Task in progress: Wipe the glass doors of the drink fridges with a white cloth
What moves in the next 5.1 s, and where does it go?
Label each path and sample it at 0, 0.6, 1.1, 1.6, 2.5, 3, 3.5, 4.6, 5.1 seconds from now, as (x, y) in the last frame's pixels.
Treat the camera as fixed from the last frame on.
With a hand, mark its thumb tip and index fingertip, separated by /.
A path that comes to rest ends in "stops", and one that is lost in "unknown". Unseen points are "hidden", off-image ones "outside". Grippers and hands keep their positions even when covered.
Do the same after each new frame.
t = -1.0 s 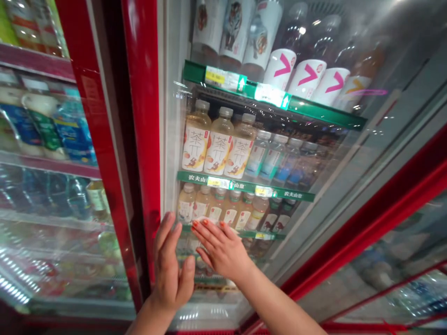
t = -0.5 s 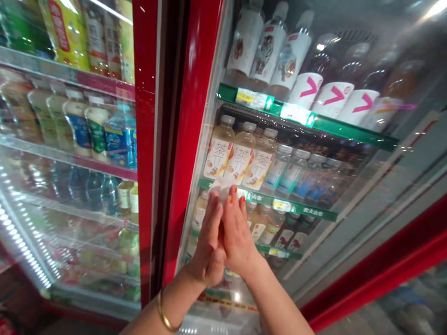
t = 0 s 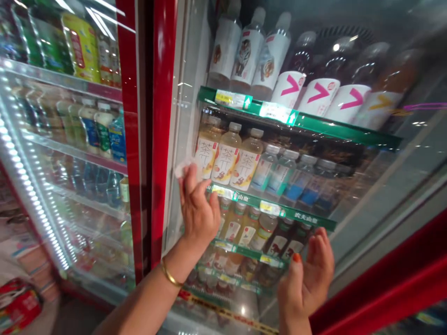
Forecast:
white cloth: (186, 171) (223, 232) (209, 216) (221, 200) (292, 222) (292, 219) (258, 213) (253, 237) (303, 254)
left hand: (215, 207)/(211, 188) (235, 245)/(240, 225) (224, 231)/(225, 213) (242, 227)/(249, 204) (296, 247)/(325, 235) (296, 245)/(328, 236) (270, 242)/(287, 223) (257, 261)/(258, 239) (288, 271)/(311, 255)
right hand: (294, 259)/(322, 245) (296, 257)/(314, 245) (301, 248)/(322, 237) (312, 253)/(333, 241) (330, 289)/(365, 283) (292, 291)/(322, 275) unknown

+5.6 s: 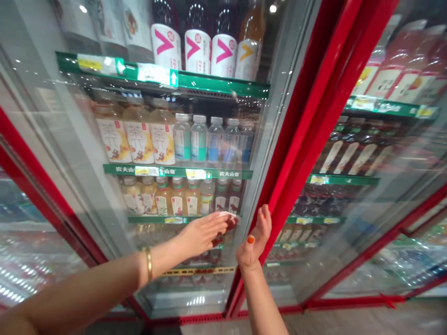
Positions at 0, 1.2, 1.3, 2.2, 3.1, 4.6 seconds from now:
white cloth: (226, 218) (90, 163) (156, 176) (163, 165) (191, 133) (247, 188)
left hand: (221, 229)/(237, 219) (141, 191)/(112, 170) (165, 199)/(150, 178) (171, 194)/(156, 167) (194, 172)/(197, 143) (232, 211)/(250, 197)
right hand: (249, 239)/(259, 217) (220, 216)/(219, 198) (214, 203)/(212, 186) (211, 202)/(211, 196) (221, 212)/(223, 205) (223, 227)/(239, 216)

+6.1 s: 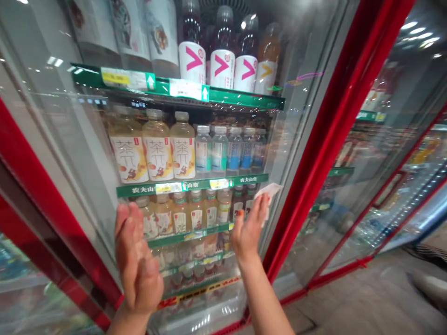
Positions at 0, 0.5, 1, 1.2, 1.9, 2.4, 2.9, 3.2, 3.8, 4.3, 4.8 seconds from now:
white cloth: (266, 196) (223, 229) (195, 236) (259, 200) (213, 231) (237, 214) (240, 205) (274, 198) (232, 211) (234, 204) (237, 197)
right hand: (234, 213)/(251, 195) (202, 246)/(222, 217) (176, 258)/(190, 226) (220, 225)/(240, 206) (197, 240)/(211, 221) (217, 221)/(233, 202) (218, 217)/(235, 195) (240, 209)/(261, 193) (216, 222)/(225, 199) (213, 224)/(220, 199) (213, 216)/(217, 193)

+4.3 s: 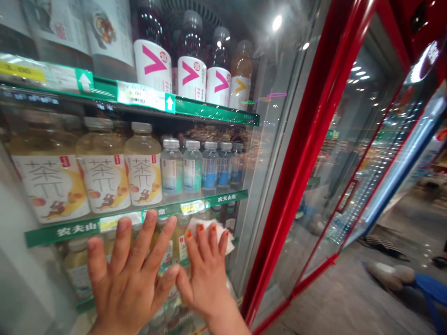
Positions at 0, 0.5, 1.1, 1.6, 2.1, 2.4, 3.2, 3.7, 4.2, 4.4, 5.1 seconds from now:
white cloth: (210, 236) (212, 229) (191, 244) (204, 225) (197, 206) (168, 221) (138, 251) (87, 257) (33, 296) (77, 185) (239, 237)
left hand: (174, 260)/(172, 224) (176, 260)/(172, 222) (151, 252)/(134, 229) (125, 251)/(92, 228) (126, 247)/(90, 228) (120, 251)/(89, 230) outside (21, 331)/outside unknown
right hand: (183, 266)/(192, 234) (183, 257)/(185, 230) (170, 266)/(167, 239) (181, 253)/(174, 225) (201, 227)/(181, 217) (160, 248)/(146, 221) (120, 278)/(122, 243) (62, 306)/(19, 276) (3, 328)/outside (56, 256)/(13, 219) (207, 251)/(234, 233)

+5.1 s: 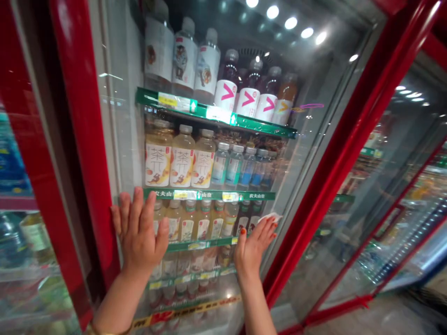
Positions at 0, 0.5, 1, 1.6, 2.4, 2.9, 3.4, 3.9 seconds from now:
white cloth: (269, 222) (271, 227) (271, 229) (282, 212) (235, 237) (244, 224) (238, 220) (243, 222)
left hand: (164, 218)/(150, 196) (209, 218)/(212, 198) (206, 219)/(208, 198) (207, 218)/(209, 198) stops
right hand: (241, 229)/(265, 218) (242, 234)/(268, 222) (240, 236)/(268, 224) (260, 226)/(276, 211) (219, 242)/(226, 221) (226, 232)/(237, 213) (218, 232)/(220, 212) (221, 235)/(228, 216)

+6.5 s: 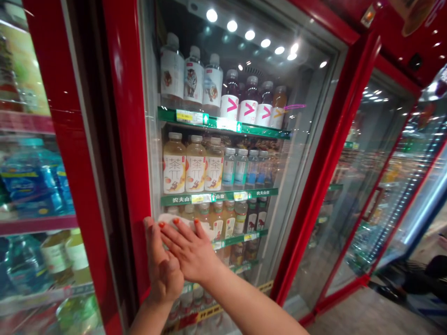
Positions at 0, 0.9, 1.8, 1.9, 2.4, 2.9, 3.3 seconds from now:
white cloth: (183, 227) (252, 218) (227, 224) (251, 221) (265, 216) (248, 210) (277, 205)
left hand: (172, 258)/(155, 228) (190, 235)/(189, 215) (194, 235)/(190, 215) stops
right hand: (168, 248)/(159, 227) (235, 235)/(244, 218) (216, 241)/(219, 219) (232, 237)/(237, 218) (255, 236)/(261, 218) (232, 227)/(244, 208) (260, 215)/(278, 203)

